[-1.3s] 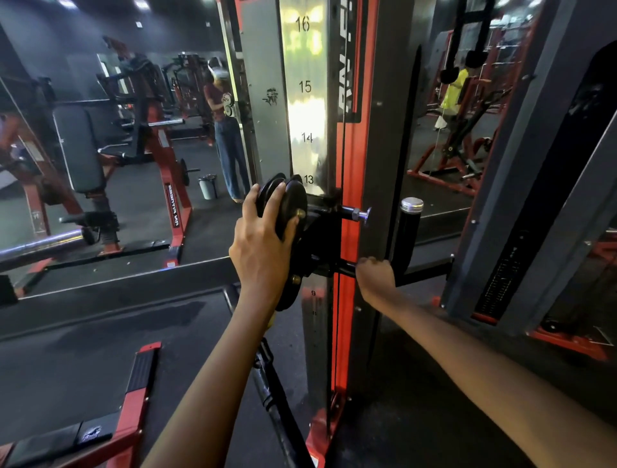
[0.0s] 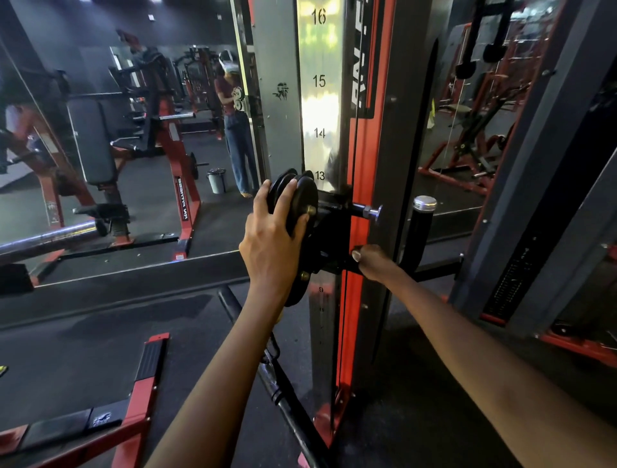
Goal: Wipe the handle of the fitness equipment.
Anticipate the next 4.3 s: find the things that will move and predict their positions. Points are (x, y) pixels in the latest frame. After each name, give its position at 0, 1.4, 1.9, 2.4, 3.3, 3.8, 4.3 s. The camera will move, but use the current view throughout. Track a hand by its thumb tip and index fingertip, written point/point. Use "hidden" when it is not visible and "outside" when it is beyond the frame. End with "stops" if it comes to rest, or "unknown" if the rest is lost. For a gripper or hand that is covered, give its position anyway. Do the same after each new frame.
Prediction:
small white wipe: (356, 255) (377, 266) (429, 238) (422, 274) (400, 304) (586, 356) outside
left hand: (304, 214)/(289, 184) (299, 214)/(285, 184) (302, 217)/(285, 187) (301, 220)/(287, 190) (295, 224)/(285, 187) (462, 336)/(484, 282) outside
right hand: (364, 258)/(359, 268) (382, 284)/(375, 269) (427, 252)/(423, 235) (417, 275)/(417, 261) (407, 312)/(404, 316) (592, 361)/(599, 356) outside

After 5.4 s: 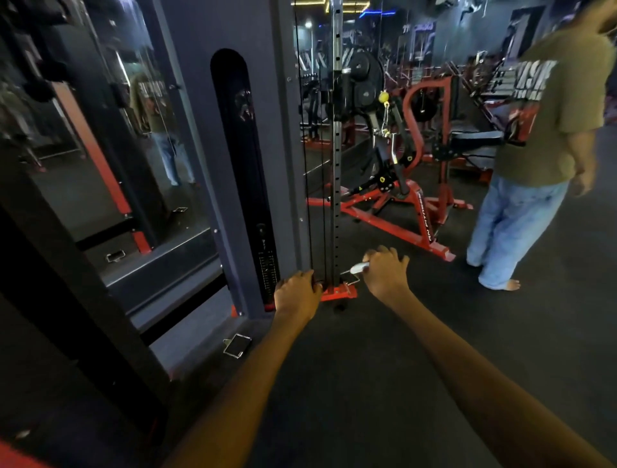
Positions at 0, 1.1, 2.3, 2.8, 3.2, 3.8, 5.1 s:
small white wipe: (359, 267) (348, 120) hidden (342, 82) (351, 70) (344, 85) (353, 108)
left hand: (320, 283)/(312, 271) (316, 138)/(311, 128) (285, 95)/(272, 80) (285, 96)/(273, 81) stops
right hand: (369, 269)/(366, 259) (349, 121)/(349, 118) (346, 90)/(342, 87) (351, 94)/(342, 83) (353, 77)/(354, 66) (348, 103)/(345, 84) (350, 113)/(347, 107)

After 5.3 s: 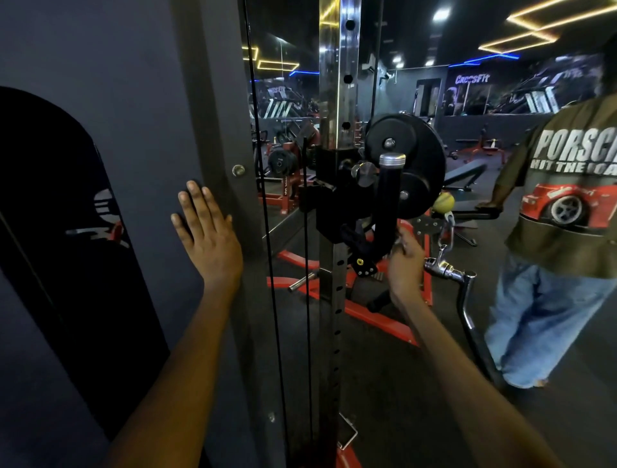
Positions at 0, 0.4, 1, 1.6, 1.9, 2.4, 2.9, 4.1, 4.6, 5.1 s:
small white wipe: (399, 241) (368, 215) hidden hidden hidden hidden (341, 236) (362, 232) (365, 259) (348, 247)
left hand: (224, 215)/(193, 189) (223, 214)/(193, 189) (224, 217)/(198, 190) (224, 219)/(196, 193) (224, 218)/(197, 194) (223, 219)/(197, 193) (223, 219)/(197, 192) (221, 219)/(190, 197) (221, 229)/(192, 207) (220, 227)/(193, 207)
right hand: (387, 249)/(379, 231) (390, 231)/(379, 212) (357, 253)/(357, 241) (348, 236)/(346, 237) (352, 237)/(354, 235) (341, 264)/(338, 239) (344, 268)/(341, 246) (364, 238)/(354, 239) (378, 255)/(366, 252) (369, 256)/(354, 250)

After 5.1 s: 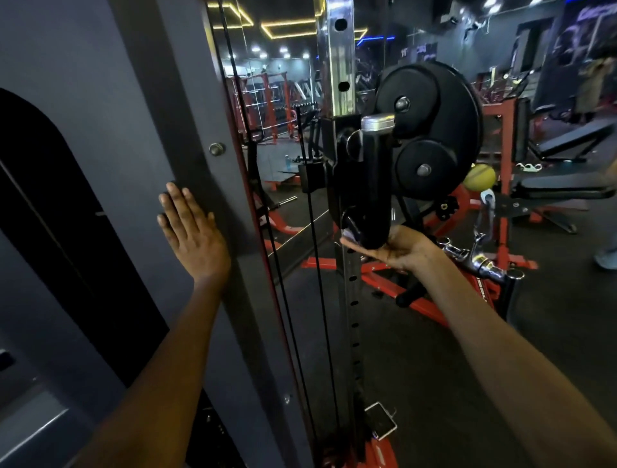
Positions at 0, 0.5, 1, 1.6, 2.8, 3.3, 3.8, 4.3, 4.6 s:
small white wipe: (349, 235) (388, 248) (394, 228) (397, 224) hidden (350, 239) (355, 211) (400, 221) (391, 172)
left hand: (201, 213)/(171, 193) (202, 219)/(174, 198) (204, 217)/(176, 193) (205, 221)/(178, 197) (206, 223)/(180, 197) (204, 225)/(177, 200) (207, 226)/(181, 201) (210, 231)/(185, 203) (210, 232)/(184, 201)
right hand: (372, 247)/(358, 239) (389, 250)/(367, 257) (390, 236)/(394, 199) (406, 243)/(406, 211) (384, 288)/(366, 268) (366, 235)/(351, 229) (365, 213)/(362, 217) (391, 206)/(375, 196) (393, 182)/(387, 142)

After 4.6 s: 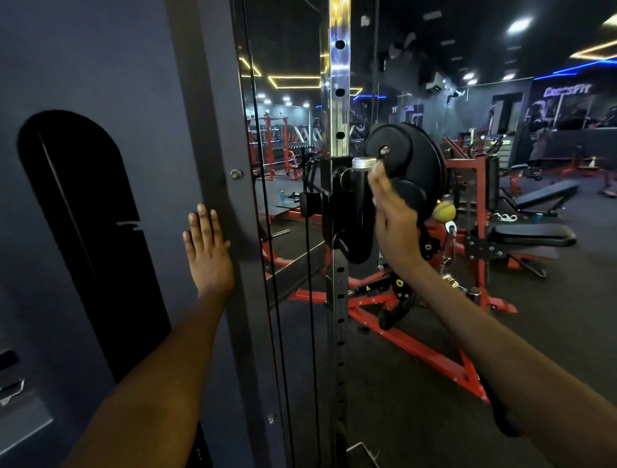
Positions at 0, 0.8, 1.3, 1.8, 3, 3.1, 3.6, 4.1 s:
small white wipe: (373, 198) (345, 194) (375, 191) (382, 198) (338, 239) (341, 243) (339, 239) (335, 245)
left hand: (220, 240)/(203, 211) (219, 227)/(198, 198) (219, 229)/(200, 203) (219, 230)/(199, 207) (219, 233)/(203, 212) stops
right hand: (374, 205)/(370, 175) (370, 211)/(348, 197) (396, 208)/(382, 181) (373, 205)/(370, 183) (345, 240)/(357, 240) (346, 240)/(354, 239) (346, 238)/(348, 239) (342, 239)/(336, 244)

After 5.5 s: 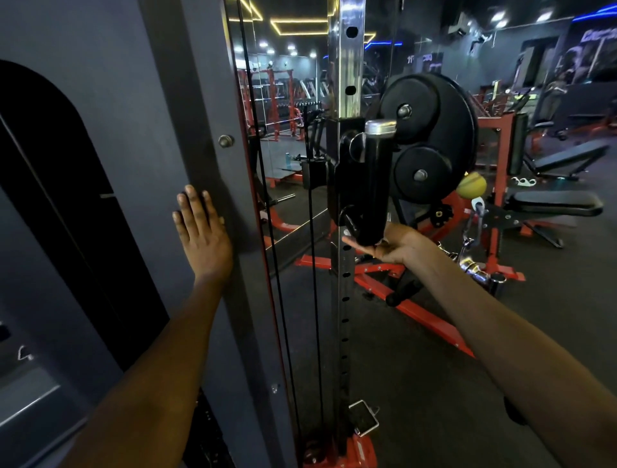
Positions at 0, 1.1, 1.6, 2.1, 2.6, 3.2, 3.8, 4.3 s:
small white wipe: (347, 234) (553, 341) outside outside outside (608, 241) (470, 195) (425, 169)
left hand: (213, 217)/(193, 193) (409, 364)/(385, 311) outside outside outside (591, 254)/(563, 244) (461, 196)/(447, 193) (414, 176)/(405, 172)
right hand: (365, 235)/(353, 228) (565, 350)/(580, 333) outside outside outside (615, 238)/(607, 236) (469, 189)/(468, 190) (424, 168)/(424, 168)

